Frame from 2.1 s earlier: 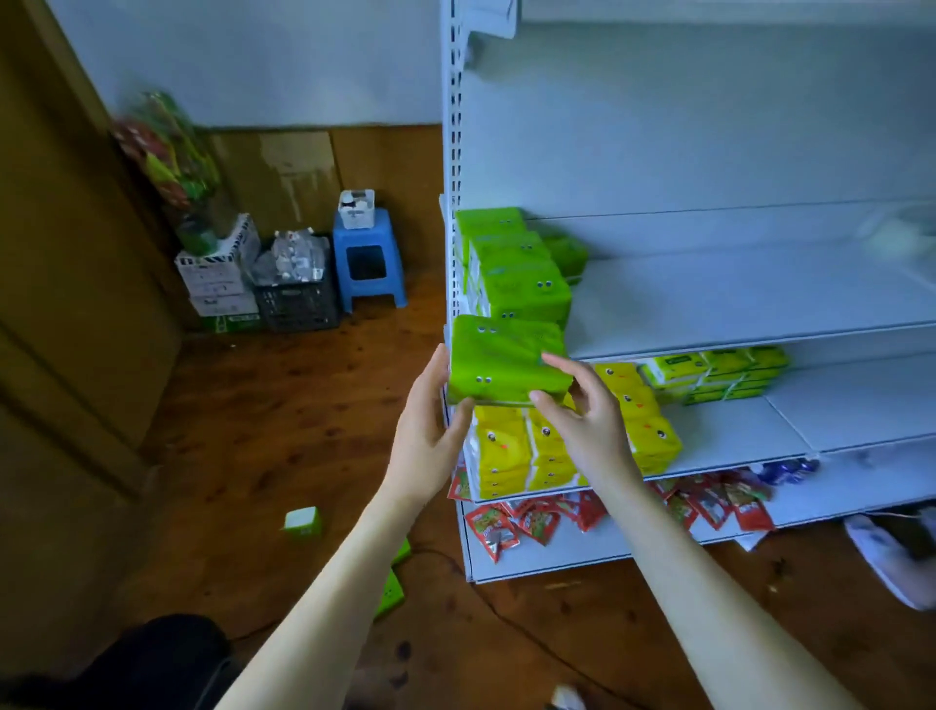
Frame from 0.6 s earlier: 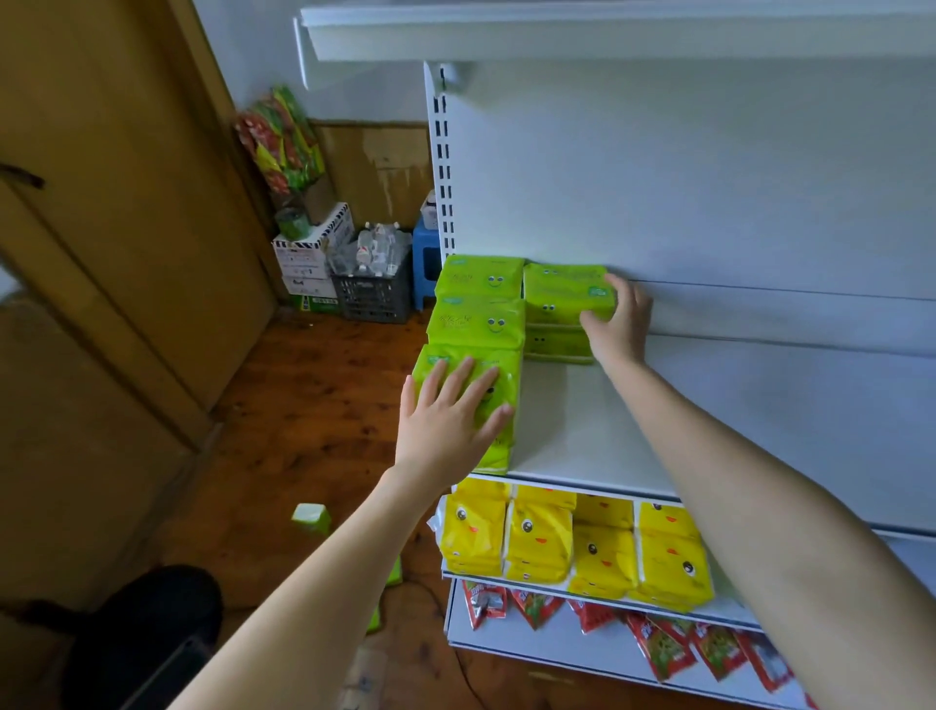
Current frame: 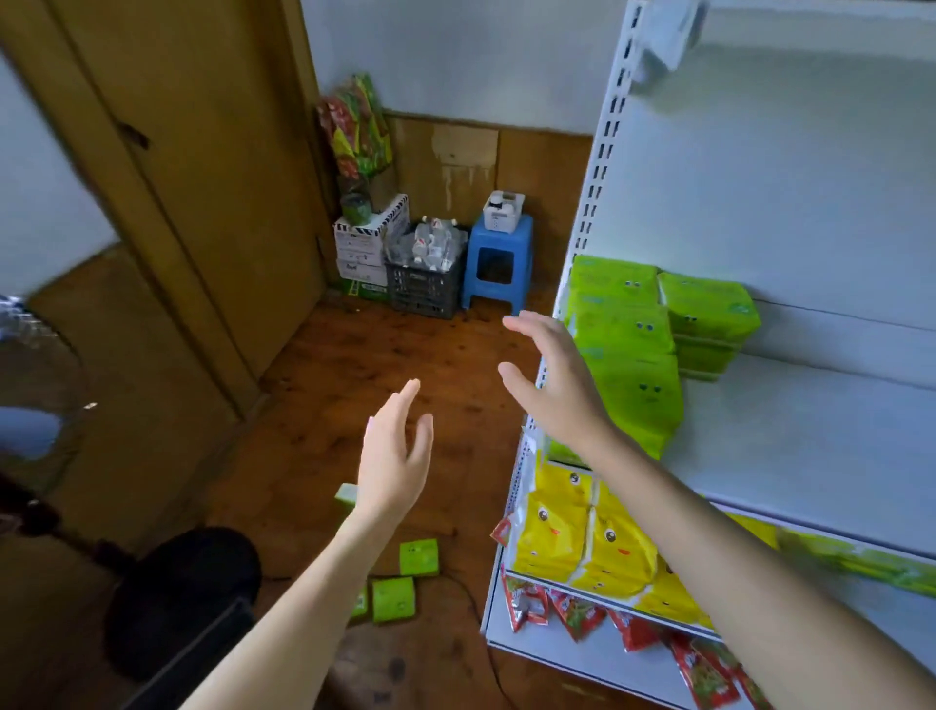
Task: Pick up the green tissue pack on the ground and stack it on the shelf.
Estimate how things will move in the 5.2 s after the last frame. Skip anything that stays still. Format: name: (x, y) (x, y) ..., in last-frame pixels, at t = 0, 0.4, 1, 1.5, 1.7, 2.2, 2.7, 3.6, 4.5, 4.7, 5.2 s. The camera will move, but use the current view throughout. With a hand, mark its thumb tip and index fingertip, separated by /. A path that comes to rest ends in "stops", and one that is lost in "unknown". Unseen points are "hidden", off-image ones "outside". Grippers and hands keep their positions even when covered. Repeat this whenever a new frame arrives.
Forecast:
green tissue pack: (393, 597) (393, 597) (393, 597) (393, 597) (393, 597) (396, 609) (390, 598) (313, 411) (606, 284) (690, 283) (736, 358)
left hand: (426, 413)/(415, 375) (256, 491)/(248, 458) (313, 534)/(307, 520) (366, 590)/(362, 576) (378, 607)/(374, 592) (384, 609)/(377, 598) (376, 589)/(359, 585) (273, 403)/(279, 400) (566, 282)/(564, 265) (621, 312)/(620, 299) (652, 363)/(629, 336)
right hand: (503, 362)/(504, 321) (337, 456)/(336, 423) (377, 526)/(378, 510) (398, 596)/(401, 577) (398, 607)/(402, 583) (394, 608)/(405, 587) (384, 595)/(394, 575) (301, 420)/(325, 389) (611, 322)/(637, 261) (695, 324)/(731, 266) (742, 396)/(784, 354)

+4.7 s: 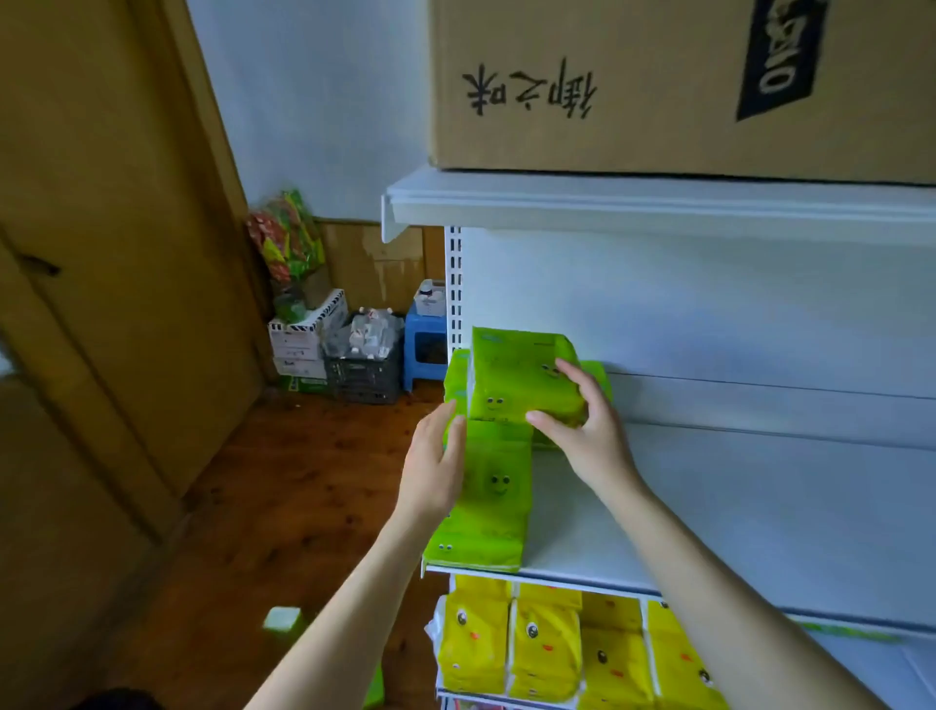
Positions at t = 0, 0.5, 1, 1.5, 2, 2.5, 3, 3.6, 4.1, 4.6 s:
green tissue pack: (524, 376) (587, 437) (575, 473) (568, 462) (568, 461) (568, 480) stops
left hand: (459, 411)/(466, 396) (504, 453)/(490, 426) (503, 455)/(490, 429) (503, 456)/(490, 429) (503, 456)/(490, 428) (397, 427)/(379, 398) (166, 556)/(168, 544) (145, 707)/(150, 702) outside outside
right hand: (526, 415)/(549, 360) (592, 474)/(620, 430) (579, 505)/(596, 464) (572, 502)/(592, 459) (568, 497)/(595, 451) (513, 450)/(528, 410) (235, 523)/(250, 474) (243, 676)/(258, 647) outside outside

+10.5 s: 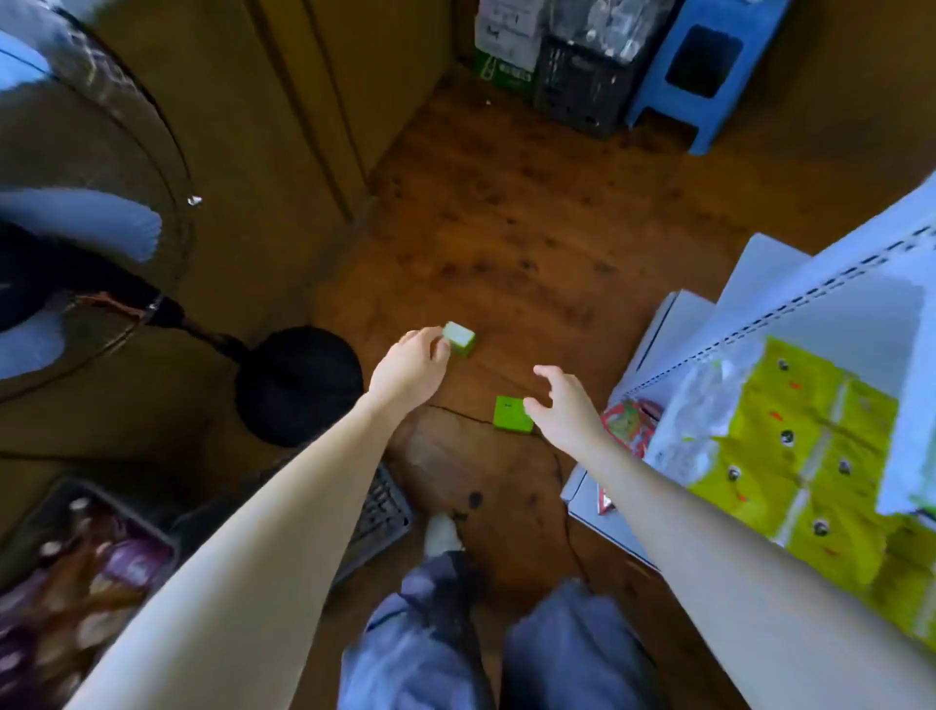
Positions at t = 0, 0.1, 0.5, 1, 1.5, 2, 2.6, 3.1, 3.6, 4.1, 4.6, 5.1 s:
green tissue pack: (513, 414) (513, 414) (513, 414) (515, 414) (504, 427) (479, 408) (459, 387) (506, 452) (727, 551) outside outside outside
left hand: (445, 333)/(438, 321) (447, 366)/(441, 357) (470, 416)/(465, 410) (499, 417)/(496, 408) (488, 413)/(484, 419) (467, 406)/(438, 410) (456, 401)/(430, 398) (455, 440)/(421, 420) (673, 573)/(610, 486) outside outside outside
right hand: (525, 401)/(533, 371) (522, 429)/(529, 404) (515, 440)/(518, 424) (517, 429)/(525, 410) (503, 418)/(507, 416) (486, 407)/(490, 403) (467, 389)/(510, 386) (535, 477)/(549, 427) outside outside outside outside

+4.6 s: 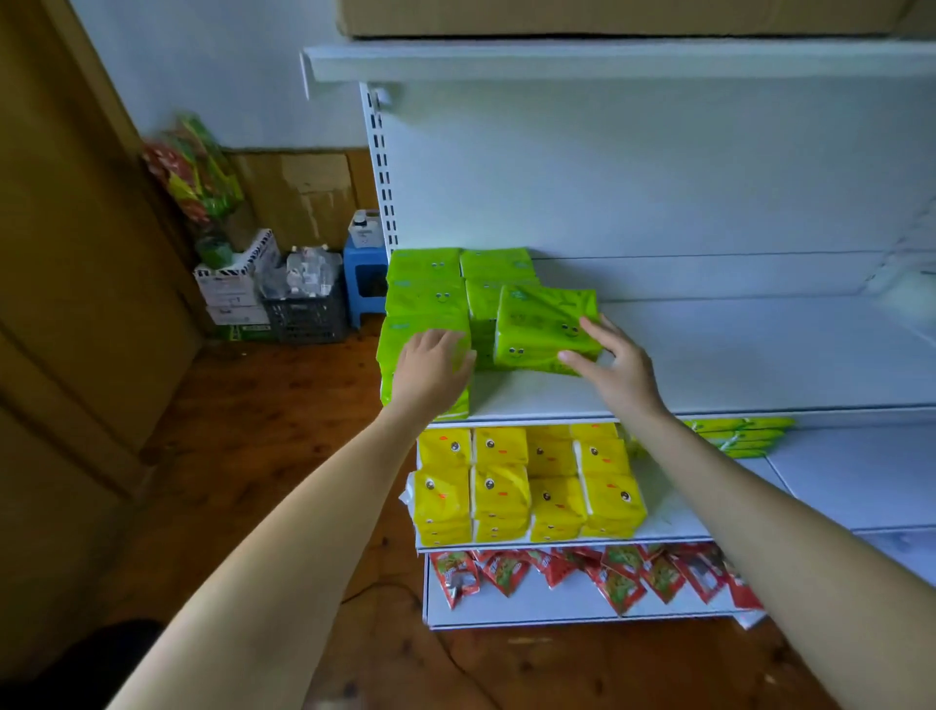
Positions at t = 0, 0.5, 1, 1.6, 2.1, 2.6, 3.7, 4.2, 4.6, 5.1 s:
green tissue pack: (547, 328) (512, 377) (510, 374) (510, 392) stops
green tissue pack: (279, 544) (279, 544) (279, 544) (279, 544) (279, 544) (279, 544) (282, 547) (292, 556) (286, 573) (226, 563)
left hand: (468, 347)/(459, 328) (469, 380)/(465, 334) (472, 385)/(466, 334) (464, 354)/(446, 321) (229, 431)/(208, 405) (95, 510)/(92, 500) (257, 552)/(252, 546) (258, 566)/(247, 566) (248, 517)/(230, 530) (160, 533)/(150, 545)
right hand: (560, 353)/(579, 316) (528, 396)/(539, 363) (524, 390)/(535, 359) (506, 368)/(508, 330) (279, 416)/(271, 375) (196, 488)/(201, 453) (264, 545)/(264, 529) (272, 540)/(270, 528) (251, 530)/(250, 529) (183, 511)/(194, 504)

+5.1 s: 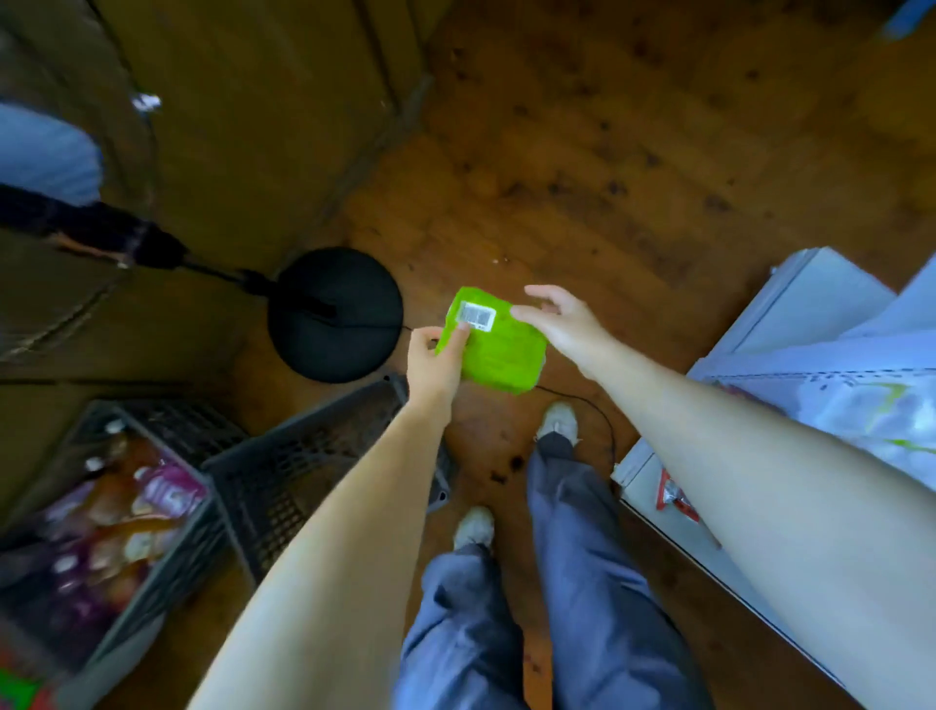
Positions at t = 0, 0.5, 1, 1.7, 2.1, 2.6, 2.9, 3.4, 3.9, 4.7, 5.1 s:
green tissue pack: (494, 340) (553, 501) hidden hidden hidden hidden hidden hidden hidden hidden hidden
left hand: (470, 322)/(454, 335) (470, 548)/(475, 489) unknown
right hand: (509, 311)/(518, 291) (625, 581)/(646, 475) unknown

